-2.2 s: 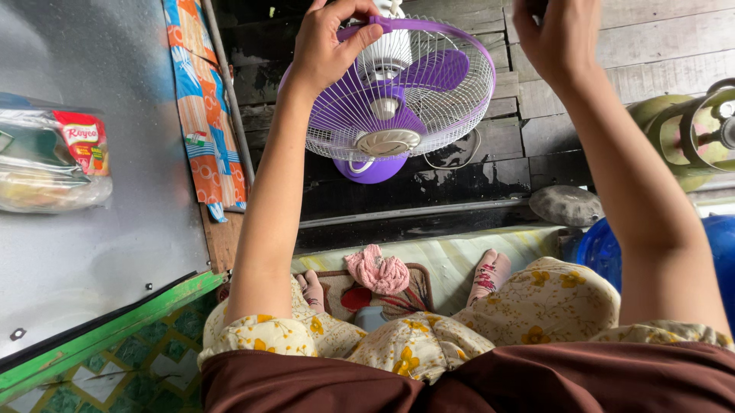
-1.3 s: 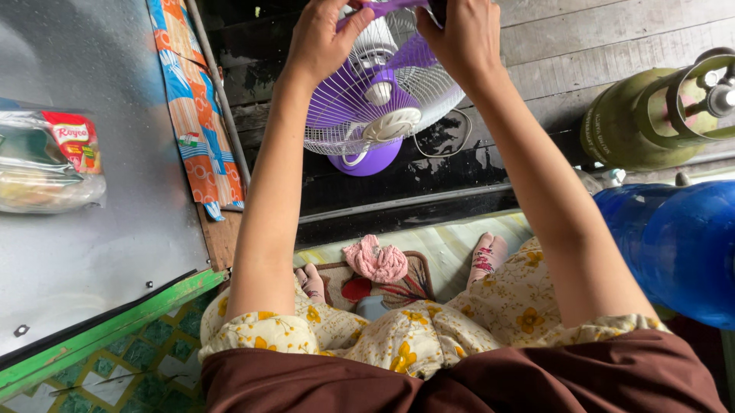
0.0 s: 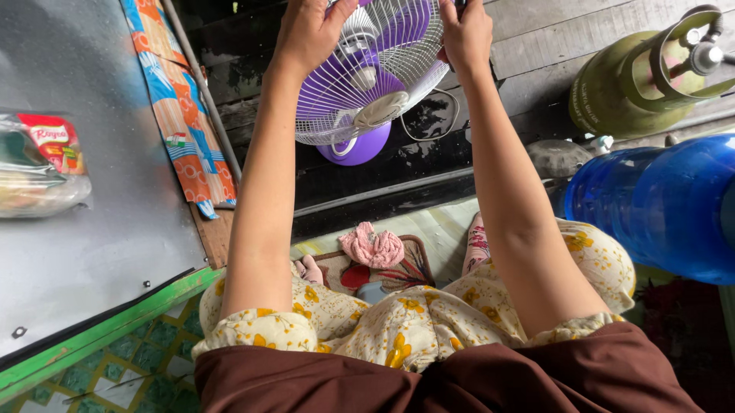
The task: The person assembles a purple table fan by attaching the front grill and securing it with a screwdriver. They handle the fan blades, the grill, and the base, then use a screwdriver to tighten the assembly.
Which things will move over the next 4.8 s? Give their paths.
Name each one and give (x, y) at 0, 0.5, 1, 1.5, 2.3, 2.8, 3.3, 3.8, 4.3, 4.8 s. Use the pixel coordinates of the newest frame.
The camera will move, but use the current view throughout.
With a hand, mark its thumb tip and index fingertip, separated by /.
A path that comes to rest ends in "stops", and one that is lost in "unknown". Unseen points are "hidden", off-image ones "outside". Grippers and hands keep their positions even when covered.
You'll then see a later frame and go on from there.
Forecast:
purple table fan with white grill: (361, 71) (361, 71) (345, 70) (352, 77) (351, 74) (348, 75) stops
black-handled screwdriver: (459, 9) (463, 16) (452, 26) (454, 25) (462, 48) outside outside outside outside outside
left hand: outside outside/(344, 13) unknown
right hand: outside/(453, 7) (452, 10)/(455, 11) (433, 19)/(440, 33) (441, 18)/(448, 35) (460, 28)/(450, 33) (465, 8)/outside (449, 1)/outside (453, 7)/outside (462, 5)/outside outside

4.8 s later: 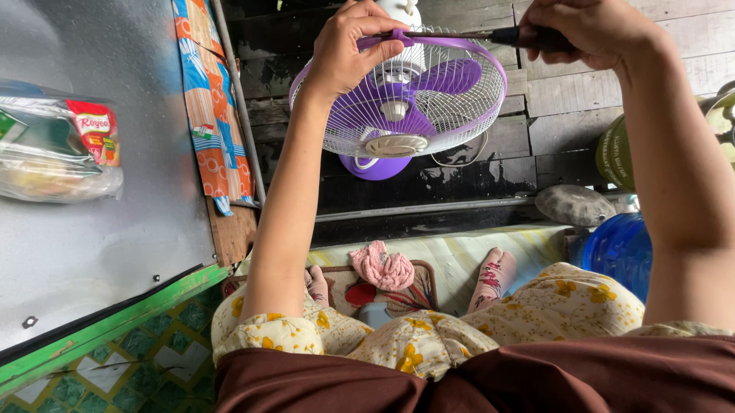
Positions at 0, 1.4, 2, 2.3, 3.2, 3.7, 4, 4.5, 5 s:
black-handled screwdriver: (498, 36) (490, 36) (489, 37) (488, 44) (494, 32) (487, 50) (492, 30) (483, 46) (483, 45)
right hand: (530, 24)/(521, 29) (513, 51)/(516, 41) (505, 58)/(514, 27) (507, 57)/(515, 40) (511, 44)/(527, 20) (500, 68)/(507, 34) (507, 43)/(511, 18) (498, 56)/(499, 44) (493, 31)/(496, 29)

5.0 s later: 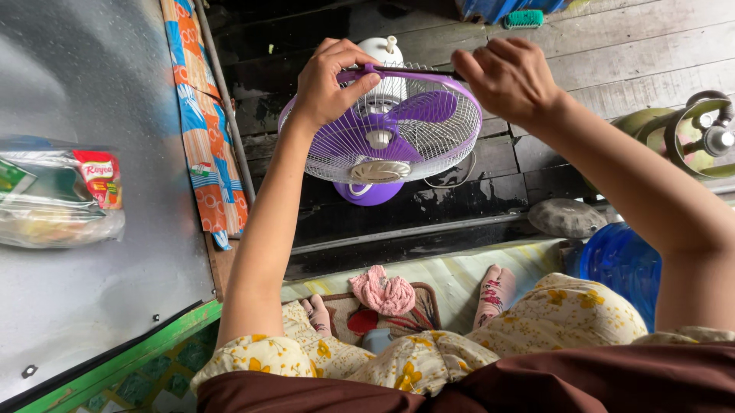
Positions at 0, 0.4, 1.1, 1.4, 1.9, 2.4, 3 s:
purple table fan with white grill: (379, 132) (378, 132) (383, 155) stops
black-handled screwdriver: (455, 76) (465, 89) (465, 205) (417, 230) hidden hidden hidden
left hand: (381, 81)/(376, 71) (376, 80)/(374, 71) (392, 155)/(397, 135) (383, 225)/(389, 216) (366, 254)/(366, 250) (364, 242)/(365, 241) (366, 239)/(372, 230)
right hand: (462, 63)/(464, 61) (456, 70)/(451, 86) (461, 201)/(460, 203) (412, 223)/(415, 227) (412, 216)/(408, 218) (408, 224)/(403, 226) (435, 223)/(429, 225)

